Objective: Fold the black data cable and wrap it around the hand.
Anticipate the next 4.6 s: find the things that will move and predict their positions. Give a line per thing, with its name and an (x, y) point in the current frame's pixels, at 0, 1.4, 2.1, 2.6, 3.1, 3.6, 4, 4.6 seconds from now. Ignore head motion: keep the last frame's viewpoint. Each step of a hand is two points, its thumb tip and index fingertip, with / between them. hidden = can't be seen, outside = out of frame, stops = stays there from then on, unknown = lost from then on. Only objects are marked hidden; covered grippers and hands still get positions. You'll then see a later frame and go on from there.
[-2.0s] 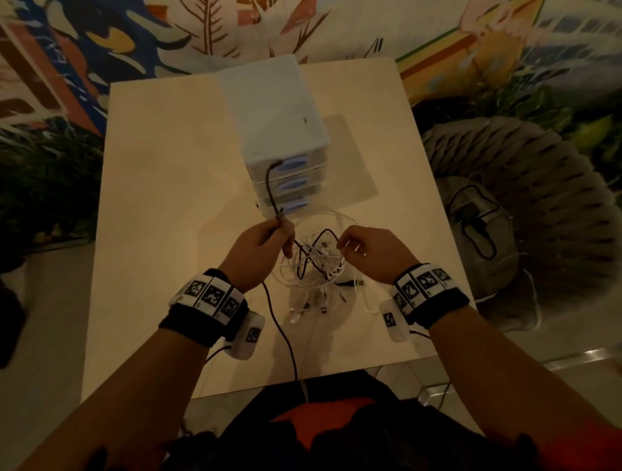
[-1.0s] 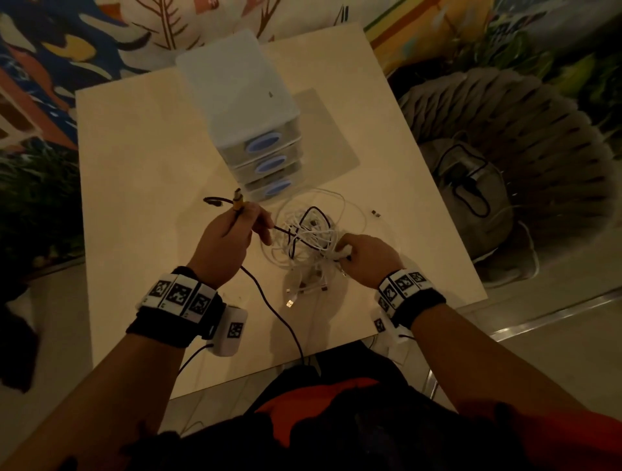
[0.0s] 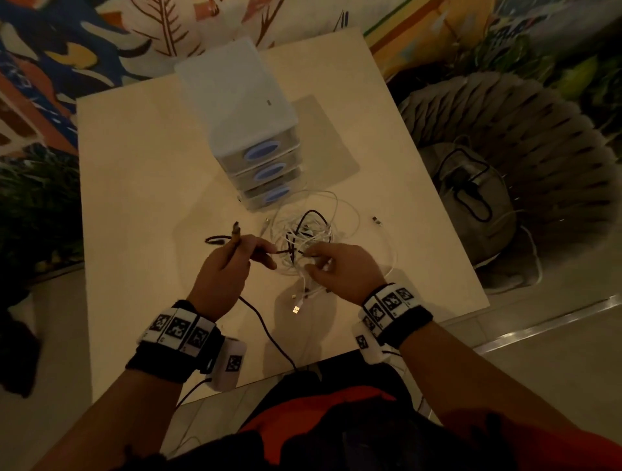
black data cable with green plug: (288, 252) (297, 239) (305, 241) (315, 228) (319, 237) (304, 236) (315, 248) (325, 236)
black data cable with orange plug: (266, 329) (269, 331) (275, 328) (275, 325) (282, 332) (281, 331) (278, 331) (275, 331)
tangle of white cables: (303, 241) (307, 257) (311, 259) (313, 258) (316, 263) (314, 267) (312, 264) (311, 261)
left hand: (246, 235)/(272, 248) (279, 244)/(272, 245) (286, 235)/(279, 237) (290, 241)/(292, 222) (305, 240)/(304, 237) (300, 247)/(299, 236) (290, 244)/(288, 244) (286, 250)/(285, 231)
right hand: (309, 265)/(305, 254) (312, 250)/(314, 253) (321, 250)/(306, 235) (338, 232)/(344, 241) (344, 236)/(337, 244) (323, 236)/(318, 236) (357, 252)/(343, 250) (359, 229)/(355, 235)

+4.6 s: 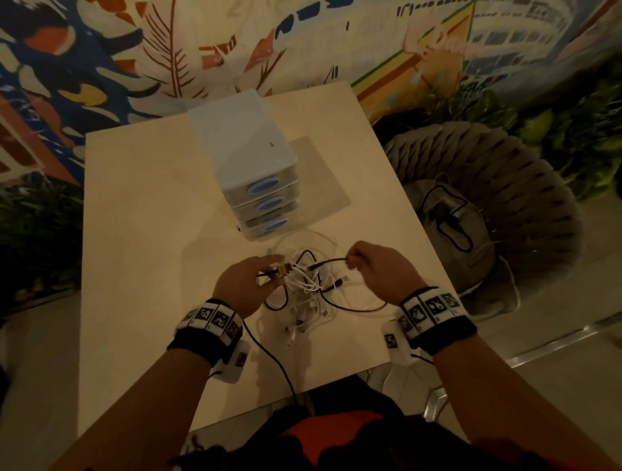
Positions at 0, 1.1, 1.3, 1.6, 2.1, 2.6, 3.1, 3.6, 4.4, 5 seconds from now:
black data cable with green plug: (321, 263) (333, 281) (321, 263) (306, 256) (303, 267) (292, 283) (295, 273) (289, 270) (276, 274) (319, 239)
black data cable with orange plug: (272, 356) (287, 345) (281, 330) (275, 328) (269, 333) (272, 335) (262, 336) (263, 331) (268, 337) (269, 339)
tangle of white cables: (307, 287) (311, 278) (306, 275) (305, 276) (295, 287) (295, 287) (291, 282) (290, 283) (297, 291) (297, 295)
left hand: (283, 277)/(283, 259) (297, 231)/(294, 231) (284, 229)/(283, 232) (284, 231)/(272, 248) (275, 236)/(283, 241) (296, 239)/(280, 201) (263, 231)/(253, 206) (247, 221)/(259, 221) (285, 238)/(287, 235) (305, 267)/(299, 238)
right hand: (353, 257)/(349, 263) (384, 276)/(391, 266) (371, 279)/(377, 272) (350, 262)/(349, 249) (301, 244)/(302, 243) (280, 254)/(281, 242) (320, 231)/(315, 228) (293, 268)/(289, 256) (283, 264)/(286, 261) (288, 261)/(285, 266)

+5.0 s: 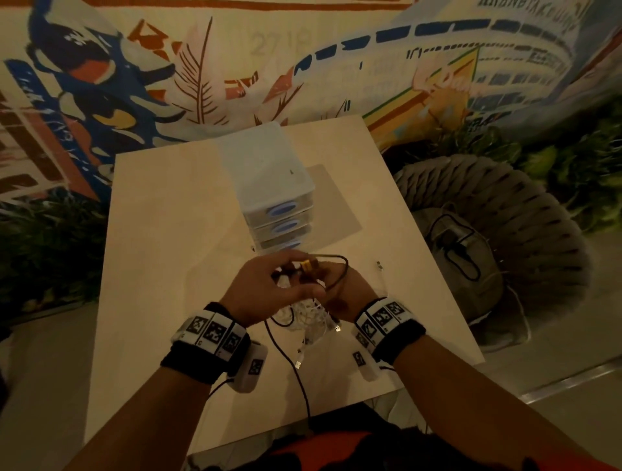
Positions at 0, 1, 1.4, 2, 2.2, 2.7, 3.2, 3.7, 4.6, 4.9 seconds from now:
black data cable with green plug: (335, 262) (294, 245) (330, 301) (266, 268) (264, 274) (280, 243) (251, 240) (246, 216) (261, 217) (240, 211)
black data cable with orange plug: (287, 358) (264, 353) (260, 355) (257, 337) (246, 348) (250, 349) (251, 346) (242, 346) (261, 342) (255, 343)
tangle of white cables: (311, 317) (296, 303) stops
left hand: (323, 289)/(318, 261) (251, 245)/(242, 232) (226, 233)/(215, 231) (210, 212)/(228, 224) (179, 201)/(199, 227) (274, 237)/(262, 216) (245, 220)/(257, 228) (234, 220)/(238, 237) (250, 217)/(252, 206) (223, 208)/(233, 200)
right hand: (304, 283)/(300, 287) (356, 227)/(362, 231) (332, 214)/(332, 211) (282, 288)/(287, 296) (303, 282)/(311, 296) (271, 217)/(276, 232) (269, 263)/(262, 235) (274, 247)/(277, 253) (289, 269)/(294, 269) (292, 274)/(292, 274)

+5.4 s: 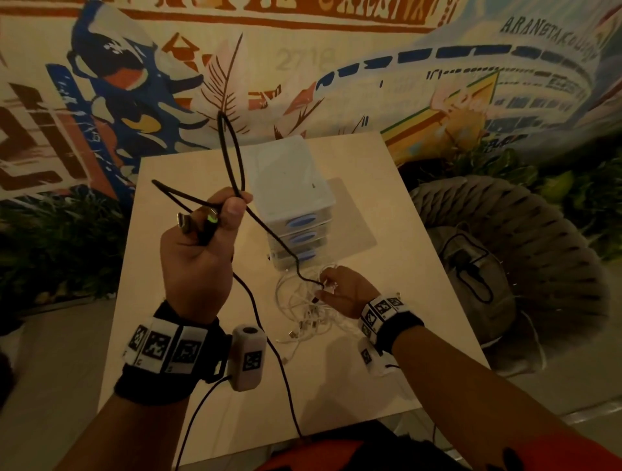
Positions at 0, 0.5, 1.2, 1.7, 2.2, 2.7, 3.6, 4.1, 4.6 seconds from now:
black data cable with green plug: (245, 206) (253, 224) (239, 245) (306, 307) (301, 334) (343, 380) (306, 330) (296, 349) (310, 324)
black data cable with orange plug: (274, 351) (266, 353) (242, 371) (252, 420) (258, 431) (260, 436) (275, 405) (271, 412) (255, 397)
tangle of white cables: (307, 306) (321, 321) stops
left hand: (229, 200)/(244, 195) (239, 215)/(245, 207) (189, 226)/(193, 223) (295, 311)/(291, 309) (292, 308)/(302, 310) (293, 299)/(294, 311) (284, 273)/(301, 264) (287, 277)/(306, 271) (190, 231)/(211, 268)
right hand: (315, 293)/(321, 284) (323, 252)/(320, 256) (406, 270)/(405, 268) (363, 261)/(361, 257) (314, 293)/(320, 322) (355, 284)/(345, 310) (323, 280)/(304, 288) (299, 286)/(284, 297) (393, 273)/(386, 273)

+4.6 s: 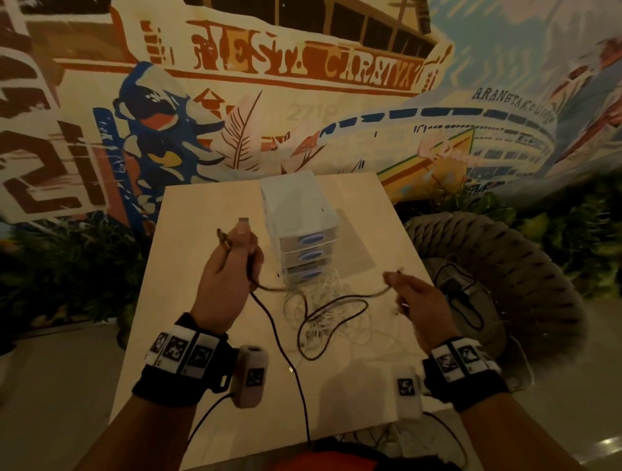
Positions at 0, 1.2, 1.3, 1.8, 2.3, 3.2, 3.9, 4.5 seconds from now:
black data cable with green plug: (326, 311) (346, 378) (356, 381) (345, 323) (324, 302) (322, 300) (344, 309) (332, 374)
black data cable with orange plug: (286, 357) (285, 415) (294, 425) (300, 410) (307, 390) (299, 373) (295, 384) (289, 370)
left hand: (243, 224)/(255, 254) (338, 339)/(317, 311) (346, 365)/(331, 310) (329, 330)/(330, 325) (316, 306)/(315, 304) (304, 272)/(313, 279) (314, 281)/(294, 299) (256, 233)/(246, 263)
right hand: (392, 277)/(386, 276) (438, 331)/(424, 318) (429, 310)/(418, 301) (411, 290)/(411, 300) (351, 335)/(351, 335) (401, 371)/(415, 382) (390, 303)/(377, 310) (433, 447)/(442, 470)

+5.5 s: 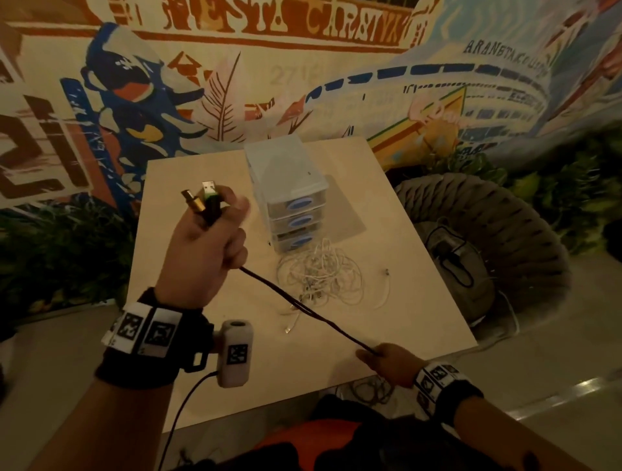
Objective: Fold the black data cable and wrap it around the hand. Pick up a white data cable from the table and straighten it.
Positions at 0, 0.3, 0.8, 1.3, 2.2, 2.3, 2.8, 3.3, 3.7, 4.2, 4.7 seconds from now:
black data cable with green plug: (306, 310) (329, 314) (337, 327) (346, 311) (337, 309) (342, 308) (323, 306) (326, 299) (316, 288) (309, 308) (311, 336)
black data cable with orange plug: (301, 306) (319, 311) (340, 338) (348, 320) (335, 316) (339, 315) (324, 316) (324, 307) (315, 299) (308, 318) (310, 346)
white data cable: (385, 293) (385, 293) (385, 293) (385, 293) (401, 225) (392, 209) (294, 214) (267, 212) (276, 237) (306, 226) (305, 219)
tangle of white cables: (319, 275) (319, 275) (319, 275) (319, 275) (319, 275) (319, 275) (319, 275) (319, 275) (304, 276) (305, 273) (311, 268)
left hand: (244, 203)/(238, 211) (265, 216)/(291, 226) (334, 273)/(334, 287) (323, 234)/(334, 258) (335, 243)/(346, 246) (344, 240)/(349, 233) (308, 234)/(314, 262) (292, 235)/(291, 254) (271, 214)/(282, 232) (280, 224)/(288, 223) (336, 270)/(319, 256)
right hand: (354, 350)/(375, 369) (376, 392)/(373, 370) (311, 244)/(298, 248) (387, 276)/(403, 277) (414, 203)/(412, 203) (399, 192)/(400, 193) (351, 245)/(349, 242) (324, 257)/(327, 248) (330, 260)/(329, 262) (333, 246)/(334, 251) (317, 234)/(316, 235)

